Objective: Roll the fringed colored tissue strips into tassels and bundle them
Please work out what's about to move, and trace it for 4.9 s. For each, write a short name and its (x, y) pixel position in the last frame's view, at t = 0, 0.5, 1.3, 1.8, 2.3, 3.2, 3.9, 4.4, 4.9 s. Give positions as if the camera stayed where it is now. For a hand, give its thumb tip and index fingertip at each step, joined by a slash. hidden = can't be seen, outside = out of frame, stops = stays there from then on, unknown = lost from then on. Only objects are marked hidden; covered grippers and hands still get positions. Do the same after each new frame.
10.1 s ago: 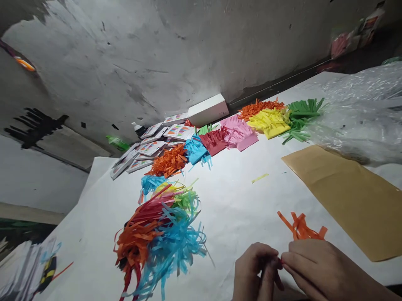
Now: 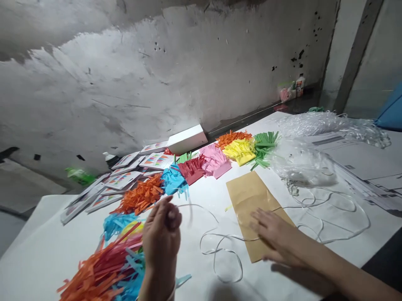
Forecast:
brown paper envelope: (258, 213) (258, 192) (264, 196) (263, 200) stops
long white ribbon: (276, 222) (248, 218) (292, 206) hidden hidden (279, 230) stops
metal needle: hidden hidden hidden hidden hidden (238, 259) (245, 262) (241, 261) (219, 283)
left hand: (176, 201)/(182, 199) (217, 241)/(222, 248) (232, 248)/(239, 255) unknown
right hand: (262, 247)/(252, 226) (288, 193)/(282, 191) (273, 230)/(262, 227) unknown

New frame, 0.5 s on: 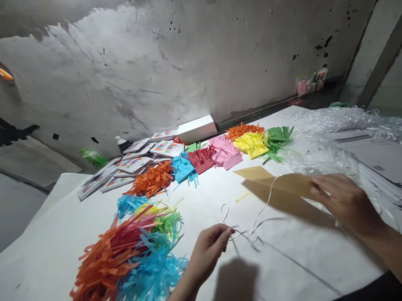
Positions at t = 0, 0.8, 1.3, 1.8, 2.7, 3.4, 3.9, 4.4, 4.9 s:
brown paper envelope: (280, 184) (282, 189) (280, 193) stops
long white ribbon: (264, 209) (316, 201) hidden hidden (299, 224) stops
metal needle: hidden hidden hidden hidden (252, 248) (259, 251) (256, 250) (234, 269) (203, 259)
left hand: (232, 229)/(235, 236) (250, 237)/(254, 245) unknown
right hand: (312, 187)/(304, 185) (290, 223)/(278, 219) unknown

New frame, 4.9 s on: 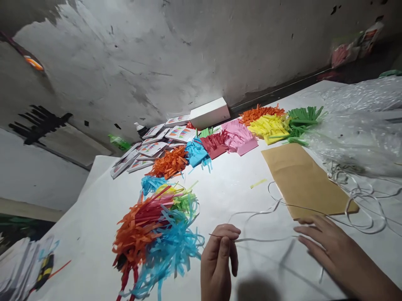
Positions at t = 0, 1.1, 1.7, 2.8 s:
long white ribbon: (327, 214) (338, 201) (341, 201) (356, 201)
metal needle: (219, 237) (211, 212) (211, 213) (222, 205)
left hand: (227, 236)/(238, 239) (220, 213)/(220, 218) (221, 214)/(230, 220) (232, 206)/(240, 213)
right hand: (301, 240)/(295, 235) (372, 176)/(359, 174) (258, 232)/(253, 233) (259, 228)/(253, 225)

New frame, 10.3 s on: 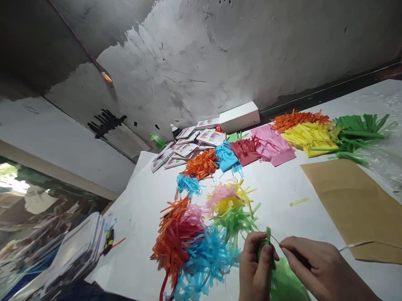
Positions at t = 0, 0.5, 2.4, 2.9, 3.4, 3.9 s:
long white ribbon: (364, 243) (358, 244) hidden hidden hidden (308, 227)
light green tissue tassel: (283, 276) (289, 277) hidden hidden (309, 282) (309, 282)
yellow tissue tassel: (235, 198) (235, 198) (274, 242) (281, 254) (282, 261) (288, 266)
left hand: (268, 247)/(268, 239) (276, 258)/(284, 247) (279, 225)/(270, 221) (276, 234)/(272, 228) (285, 241)/(281, 241) (296, 262)/(291, 248)
right hand: (283, 253)/(282, 264) (277, 239)/(279, 251) unknown

